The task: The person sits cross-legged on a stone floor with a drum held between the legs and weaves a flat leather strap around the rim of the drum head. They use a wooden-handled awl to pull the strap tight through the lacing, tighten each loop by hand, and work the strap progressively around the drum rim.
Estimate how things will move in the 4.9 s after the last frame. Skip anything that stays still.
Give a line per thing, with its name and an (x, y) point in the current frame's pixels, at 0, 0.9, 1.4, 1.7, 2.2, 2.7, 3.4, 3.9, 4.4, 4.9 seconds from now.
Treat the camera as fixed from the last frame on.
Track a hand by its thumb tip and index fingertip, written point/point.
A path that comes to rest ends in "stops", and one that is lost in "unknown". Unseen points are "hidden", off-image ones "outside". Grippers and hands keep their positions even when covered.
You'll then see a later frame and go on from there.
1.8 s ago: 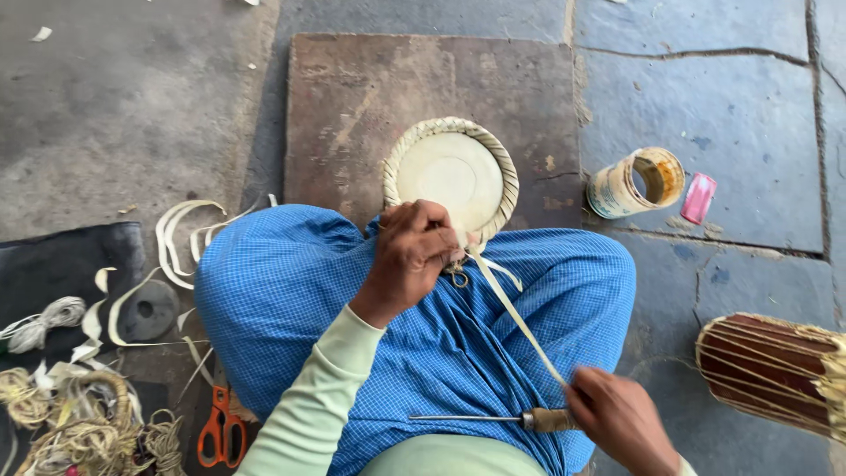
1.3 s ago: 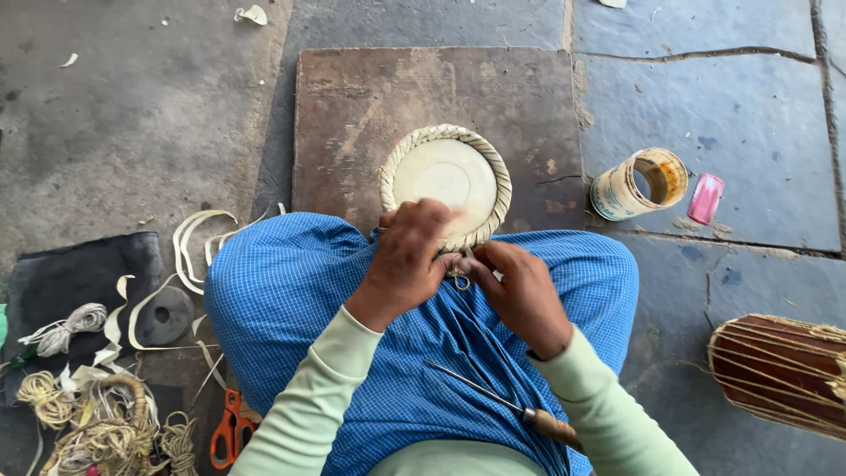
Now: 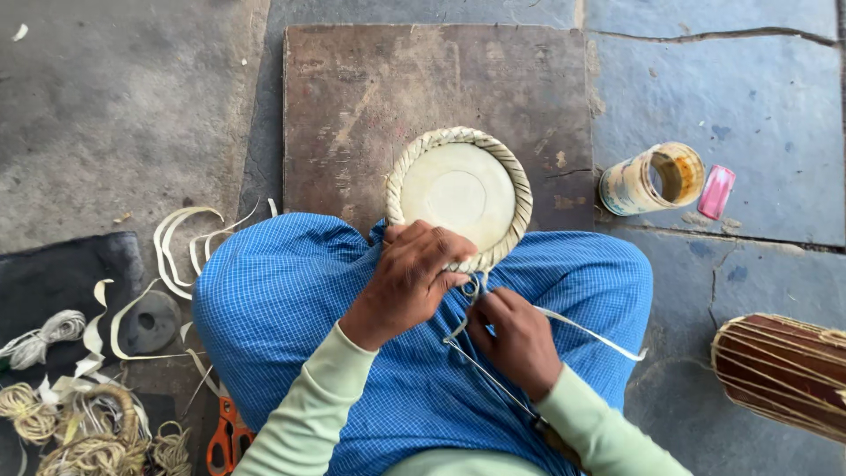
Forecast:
small drum with braided rim: (459, 200) (460, 198) (469, 194) (464, 197) (454, 198) (466, 192) (476, 138) (456, 195) stops
wooden-handled awl: (534, 418) (534, 412) (696, 345) (520, 253) (503, 171) (767, 225) (772, 181) (796, 192) (700, 171) (585, 147)
flat white leather strap: (549, 313) (533, 282) stops
left hand: (468, 280)/(470, 252) (471, 285)/(466, 265) (456, 237)/(437, 177) (445, 236)/(425, 176) (435, 229)/(417, 171) (434, 218)/(438, 164) (457, 110)/(452, 82) (430, 221)/(429, 176) (450, 210)/(464, 185) (447, 217)/(459, 188)
right hand: (467, 313)/(478, 306) (506, 406)/(518, 381) (678, 377)/(652, 394) (521, 242)/(518, 267) (466, 246)/(496, 187) (772, 238)/(804, 233) (794, 199)/(845, 188) (841, 197)/outside unknown

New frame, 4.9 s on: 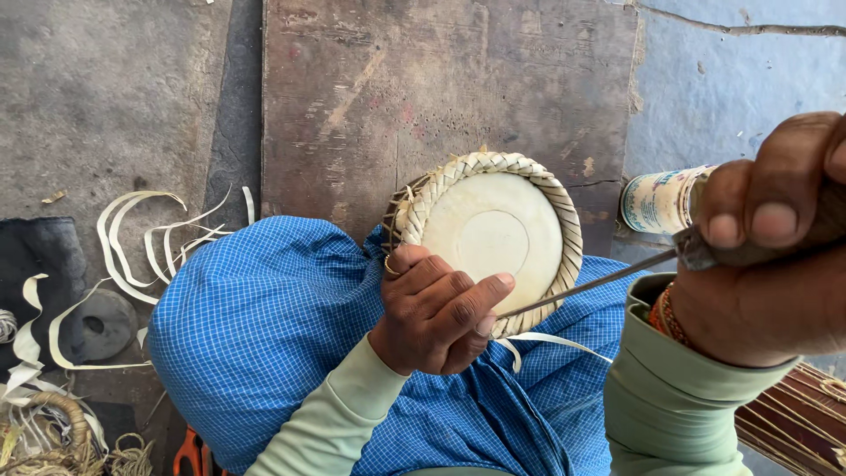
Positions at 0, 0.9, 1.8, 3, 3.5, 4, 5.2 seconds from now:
small drum with braided rim: (486, 243) (481, 246) (494, 260) stops
wooden-handled awl: (690, 247) (537, 275) (520, 253) stops
flat white leather strap: (542, 338) (542, 338) (528, 357) (506, 356) (568, 375) (581, 382) (514, 357)
left hand: (490, 311)/(510, 274) (477, 291)/(486, 269) (483, 352)/(478, 362) (464, 354)/(468, 350) (476, 372)/(472, 362) (461, 341)/(459, 334) (472, 341)/(475, 328)
right hand: (779, 187)/(762, 181) (570, 80)/(557, 87) (472, 404)/(467, 403) (511, 393)/(517, 369) (483, 387)/(489, 379) (494, 377)/(498, 370) (540, 333)/(556, 321)

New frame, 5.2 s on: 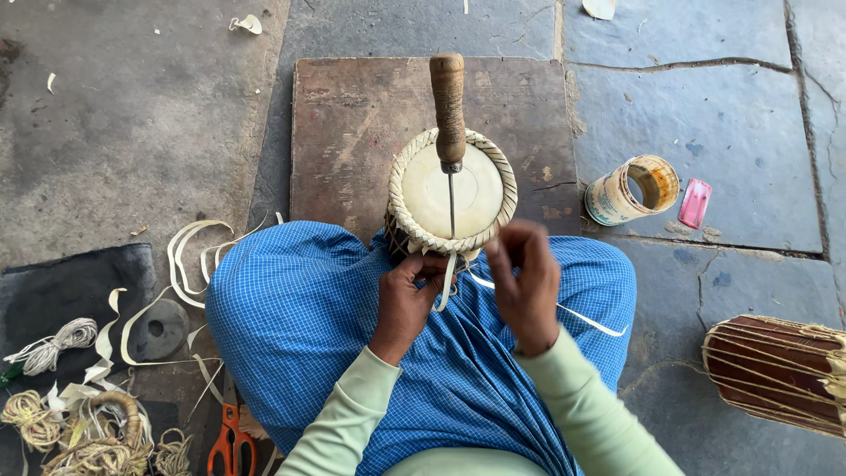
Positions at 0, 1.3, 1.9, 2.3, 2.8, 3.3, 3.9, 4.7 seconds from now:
wooden-handled awl: (451, 151) hidden (467, 382) (467, 382) (467, 382) (467, 382) (844, 229) hidden
flat white leather strap: (484, 283) (519, 272) (472, 281) (465, 192) (507, 237) (510, 293) (526, 289) (500, 256)
left hand: (449, 274)/(451, 264) (452, 244)/(473, 232) (450, 251)/(441, 233) (450, 259)/(439, 239) (452, 251)/(438, 233) (457, 244)/(444, 227) (466, 225)/(457, 227) (456, 177)/(451, 172)

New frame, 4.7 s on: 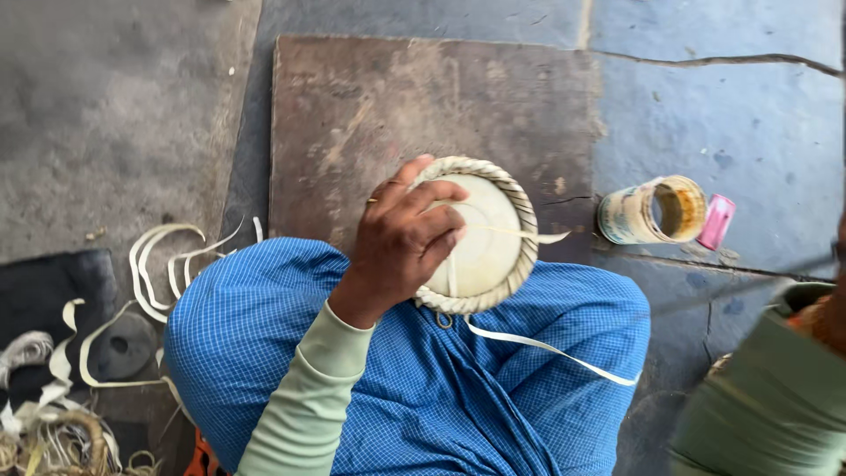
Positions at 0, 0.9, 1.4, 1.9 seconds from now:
small drum with braided rim: (465, 235) (452, 224) (440, 224) (454, 238)
wooden-handled awl: hidden (528, 218) (490, 202) (440, 182)
flat white leather strap: (509, 337) (476, 307) (482, 293) (488, 310)
left hand: (461, 232)/(455, 225) (454, 225)/(446, 220) (448, 209)/(440, 207) (454, 219)/(448, 216)

